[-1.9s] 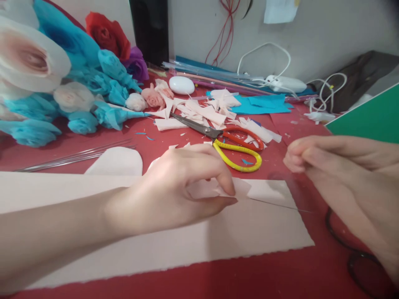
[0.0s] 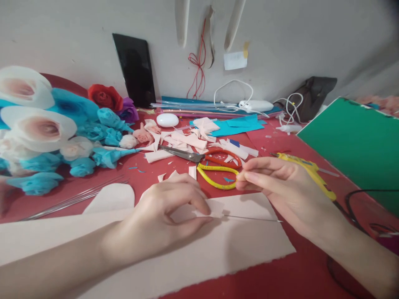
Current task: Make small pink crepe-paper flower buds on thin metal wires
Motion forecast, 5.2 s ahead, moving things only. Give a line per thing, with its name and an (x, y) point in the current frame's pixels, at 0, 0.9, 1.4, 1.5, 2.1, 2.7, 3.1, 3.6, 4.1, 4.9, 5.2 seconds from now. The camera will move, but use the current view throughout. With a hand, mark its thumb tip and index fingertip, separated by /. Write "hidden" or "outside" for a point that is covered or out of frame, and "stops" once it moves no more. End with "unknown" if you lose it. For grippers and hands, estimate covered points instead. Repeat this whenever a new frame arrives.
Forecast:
left hand: (205, 211)/(205, 221) (206, 211)/(207, 221) (207, 214)/(205, 221) (208, 214)/(205, 221) (210, 212)/(207, 222) (210, 212)/(206, 220) (209, 215)/(205, 223) (207, 214)/(205, 221) (209, 219)/(205, 225) stops
right hand: (243, 173)/(243, 167) (244, 175)/(248, 174) (245, 179)/(254, 183) (246, 181)/(255, 182) (254, 189)/(282, 182) (259, 189)/(286, 196) (258, 185)/(285, 192) (257, 183)/(281, 193) (245, 170)/(244, 183) (240, 190)/(250, 174) (241, 193)/(256, 181)

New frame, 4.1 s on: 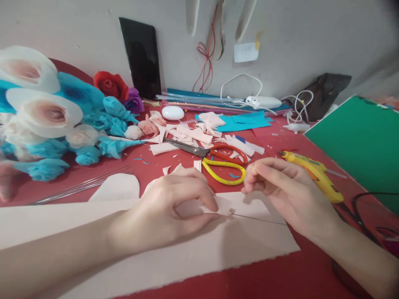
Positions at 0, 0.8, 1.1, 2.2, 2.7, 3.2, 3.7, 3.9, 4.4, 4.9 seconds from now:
pink crepe-paper bud on a thin wire: (224, 211) (224, 210) (224, 211) (222, 225) (216, 224) stops
left hand: (216, 212)/(212, 218) (218, 212)/(212, 218) (217, 213)/(212, 218) (213, 225)/(212, 230) (216, 227)/(213, 230) (217, 226)/(213, 230) (216, 228)/(212, 231) stops
right hand: (255, 165)/(254, 178) (249, 185)/(261, 169) (250, 187)/(266, 176) (245, 153)/(254, 140) (219, 161)/(221, 149) (228, 159)/(231, 161) (234, 160)/(257, 174) (235, 167)/(254, 178) (249, 171)/(252, 184) (241, 194)/(250, 184)

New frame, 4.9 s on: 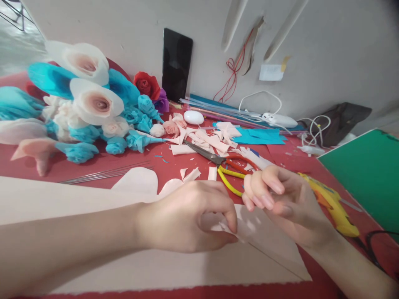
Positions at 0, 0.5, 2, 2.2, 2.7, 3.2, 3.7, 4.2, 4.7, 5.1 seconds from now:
pink crepe-paper bud on a thin wire: (234, 233) (235, 233) (235, 234) (235, 234) (235, 233) (235, 237) (237, 237) (240, 229) (237, 222) (263, 208)
left hand: (233, 239)/(228, 240) (235, 237)/(230, 240) (235, 237)/(230, 240) (235, 234)/(230, 237) (234, 236)/(229, 239) (235, 234)/(231, 242) (231, 236)/(229, 241) (235, 230)/(232, 233) (233, 227)/(238, 222) (269, 231)/(273, 227)
right hand: (273, 207)/(280, 199) (274, 192)/(281, 207) (255, 200)/(267, 198) (258, 207)/(273, 205) (256, 206)/(283, 201) (243, 174)/(245, 173) (244, 171)/(246, 165) (250, 192)/(239, 194) (238, 225)/(235, 235) (257, 221)/(253, 221)

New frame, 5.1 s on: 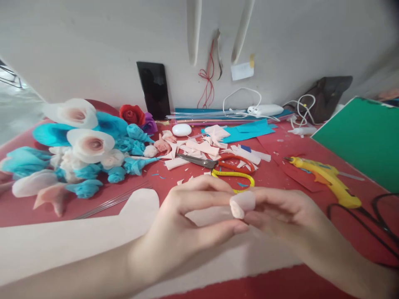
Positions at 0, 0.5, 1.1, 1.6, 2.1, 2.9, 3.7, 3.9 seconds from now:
pink crepe-paper bud on a thin wire: (242, 204) (246, 212) (242, 205) (234, 198) (236, 206) (229, 222) (236, 220) (237, 221)
left hand: (248, 223)/(252, 219) (253, 222)/(260, 226) (249, 222)/(257, 242) (243, 213)/(264, 223) (253, 222)/(264, 234) (250, 229)/(239, 226) (245, 226)/(242, 227) (245, 224)/(242, 226)
right hand: (239, 216)/(234, 218) (240, 219)/(227, 220) (243, 211)/(232, 223) (241, 214)/(233, 231) (238, 224)/(234, 240) (244, 227)/(242, 245) unknown

